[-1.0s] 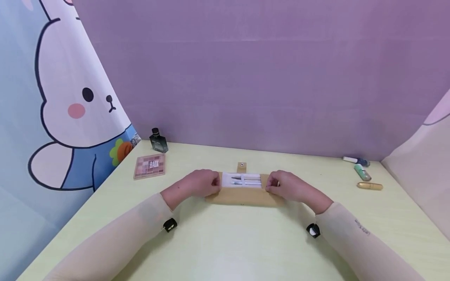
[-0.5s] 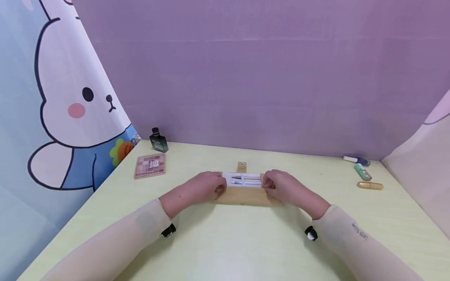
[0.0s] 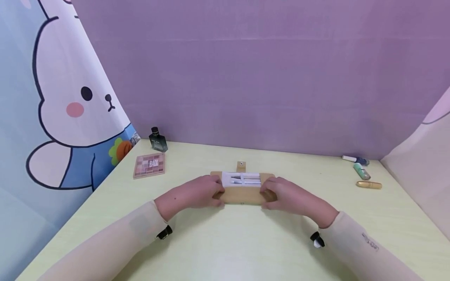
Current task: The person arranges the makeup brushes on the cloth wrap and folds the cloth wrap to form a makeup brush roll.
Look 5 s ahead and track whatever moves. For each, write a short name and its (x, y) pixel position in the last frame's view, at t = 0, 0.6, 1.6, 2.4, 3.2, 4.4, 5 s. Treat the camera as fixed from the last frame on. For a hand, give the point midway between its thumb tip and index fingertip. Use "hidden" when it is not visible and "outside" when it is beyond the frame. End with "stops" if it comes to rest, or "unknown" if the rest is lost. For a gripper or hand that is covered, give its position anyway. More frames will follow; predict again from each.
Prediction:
left hand: (220, 201) (220, 199) (222, 188) (222, 186) (231, 189) (237, 197) (238, 199)
right hand: (261, 202) (263, 202) (263, 191) (259, 187) (247, 180) (246, 192) (244, 194)

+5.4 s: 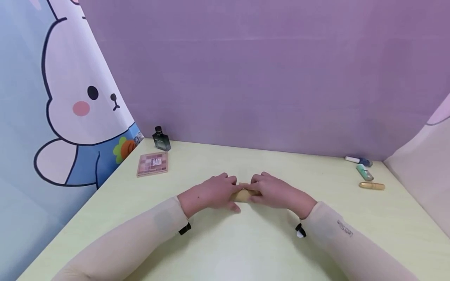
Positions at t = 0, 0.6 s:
left hand: (240, 200) (239, 186)
right hand: (244, 195) (255, 181)

